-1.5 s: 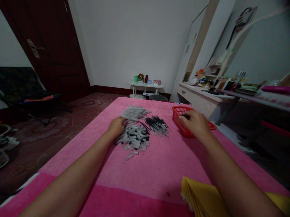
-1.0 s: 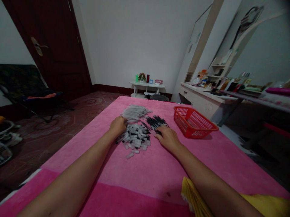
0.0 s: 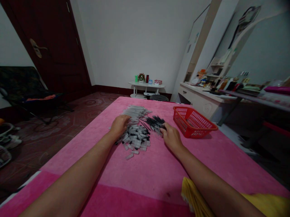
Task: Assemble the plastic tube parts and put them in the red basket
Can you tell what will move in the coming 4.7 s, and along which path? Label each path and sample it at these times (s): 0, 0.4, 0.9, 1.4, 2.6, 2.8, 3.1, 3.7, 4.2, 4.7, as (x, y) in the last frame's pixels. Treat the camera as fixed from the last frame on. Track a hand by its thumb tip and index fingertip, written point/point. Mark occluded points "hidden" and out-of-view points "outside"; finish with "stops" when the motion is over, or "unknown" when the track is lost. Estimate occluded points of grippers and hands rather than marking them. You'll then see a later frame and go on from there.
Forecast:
translucent pen barrel: hidden hidden hidden (136, 123) (124, 113) (125, 113) (127, 113) (131, 117) (135, 120) (143, 126)
left hand: (129, 121)/(132, 119) (129, 122)/(133, 119) (129, 122)/(132, 120) (138, 125)/(138, 122) (125, 112)/(129, 115) (126, 112)/(130, 115) (129, 113)/(132, 117) (134, 117)/(137, 118) (137, 120)/(139, 120) (144, 127)/(144, 126)
right hand: (162, 129)/(161, 128) (163, 129)/(161, 129) (163, 129)/(161, 129) (164, 127)/(164, 126) (137, 149)/(137, 149) (136, 149)/(136, 149) (137, 148)/(136, 149) (138, 149)/(136, 147) (146, 138)/(143, 136) (153, 132)/(152, 130)

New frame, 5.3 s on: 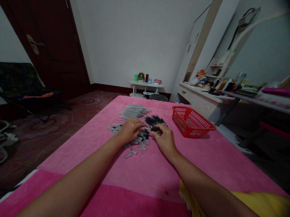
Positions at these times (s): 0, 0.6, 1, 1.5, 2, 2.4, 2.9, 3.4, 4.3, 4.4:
translucent pen barrel: (144, 127) (145, 128) (145, 127) (146, 127) (146, 127) (146, 127) (146, 127) (146, 127) (136, 113) (136, 112)
clear pen cap: (134, 152) (134, 152) (134, 152) (134, 152) (134, 152) (134, 152) (134, 152) (134, 152) (156, 114) (156, 112)
left hand: (144, 128)/(145, 128) (144, 129)/(146, 128) (145, 128)/(146, 128) (144, 128)/(145, 127) (145, 128)/(145, 128) (145, 128)/(146, 128) (145, 129)/(146, 128) (144, 129)/(147, 127) (137, 112)/(139, 110) (137, 113)/(139, 111)
right hand: (152, 131)/(152, 130) (153, 130)/(152, 133) (151, 129)/(153, 132) (152, 129)/(153, 134) (153, 127)/(153, 134) (152, 127)/(153, 135) (151, 128)/(152, 136) (153, 127)/(152, 135) (153, 116)/(154, 115) (154, 112)/(155, 112)

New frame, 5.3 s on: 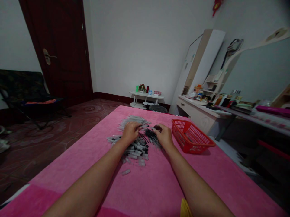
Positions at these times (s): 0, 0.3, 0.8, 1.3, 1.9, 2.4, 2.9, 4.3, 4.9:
translucent pen barrel: (139, 127) (131, 120) (133, 123) (133, 124) (136, 124) (141, 126) (144, 127) (177, 127) hidden
left hand: (141, 127)/(143, 125) (134, 120)/(133, 118) (137, 122)/(136, 121) (137, 121)/(135, 122) (140, 122)/(137, 122) (143, 122)/(139, 123) (144, 121)/(140, 122) unknown
right hand: (154, 130)/(154, 129) (151, 130)/(151, 129) (152, 130)/(151, 128) (153, 130)/(151, 128) (152, 129)/(150, 128) (154, 130)/(152, 130) (154, 130)/(154, 133) (174, 128)/(175, 129) (149, 145)/(149, 143)

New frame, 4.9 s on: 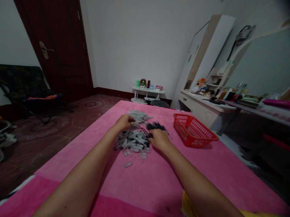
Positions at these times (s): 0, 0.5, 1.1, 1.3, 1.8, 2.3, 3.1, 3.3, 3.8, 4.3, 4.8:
translucent pen barrel: hidden hidden hidden hidden (133, 120) (139, 120) (129, 109) (131, 110) (144, 122) (145, 124) (146, 124)
black ink refill: hidden hidden hidden hidden (160, 127) (150, 123) hidden hidden hidden hidden hidden
left hand: (133, 124)/(135, 122) (134, 125)/(136, 123) (132, 123)/(135, 122) (132, 122)/(134, 121) (133, 122)/(135, 121) (141, 122)/(144, 121) (137, 109)/(135, 108) (139, 111)/(137, 110) (143, 124)/(147, 123) stops
right hand: (151, 139)/(150, 137) (153, 138)/(153, 137) (163, 128)/(163, 128) (166, 128)/(166, 129) (165, 130)/(166, 130) (155, 124)/(157, 125) (150, 140)/(149, 139) (151, 140)/(150, 138) (157, 123)/(157, 121) (157, 124)/(156, 123) (157, 125)/(155, 123)

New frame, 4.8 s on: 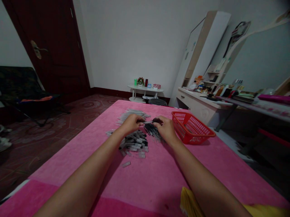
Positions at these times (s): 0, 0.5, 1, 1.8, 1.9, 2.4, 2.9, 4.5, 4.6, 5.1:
translucent pen barrel: (144, 123) (146, 123) (147, 124) (147, 124) (147, 124) (147, 124) (146, 123) (127, 111) stops
clear pen cap: (126, 164) (126, 164) (126, 164) (126, 164) (126, 164) (126, 164) (126, 164) (126, 164) (126, 164) (145, 123)
left hand: (142, 124)/(146, 122) (143, 124)/(147, 122) (143, 125)/(148, 123) (144, 125)/(148, 123) (144, 125)/(148, 123) (144, 124)/(148, 123) (143, 124)/(148, 123) (129, 111)/(129, 109) stops
right hand: (154, 123)/(152, 121) (155, 123)/(154, 125) (154, 121)/(155, 128) (153, 124)/(154, 128) (153, 122)/(155, 130) (153, 121)/(155, 128) (153, 122)/(154, 125) (137, 153)/(134, 153) (129, 165)/(128, 159) (148, 126)/(147, 127)

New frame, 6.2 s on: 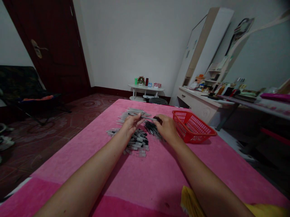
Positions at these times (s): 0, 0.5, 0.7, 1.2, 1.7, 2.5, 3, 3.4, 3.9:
translucent pen barrel: (138, 116) (142, 118) (142, 117) (147, 118) (194, 108) hidden hidden hidden hidden
translucent pen barrel: hidden hidden hidden hidden hidden hidden (133, 116) (137, 118) (140, 118)
black ink refill: hidden hidden hidden hidden hidden hidden hidden (167, 127) (161, 118)
left hand: (141, 115)/(138, 114) (140, 113)/(143, 114) (141, 113)/(144, 114) (144, 112)/(147, 114) (133, 116)/(134, 116) (129, 125)/(131, 123) (133, 119)/(135, 116) (136, 120)/(139, 118) (138, 121)/(142, 119)
right hand: (154, 120)/(153, 119) (155, 120)/(154, 119) (156, 120)/(154, 119) (156, 122)/(156, 126) (196, 109)/(197, 111) (167, 126)/(168, 126) (164, 134)/(164, 132) (174, 130)/(171, 129) (173, 119)/(171, 119)

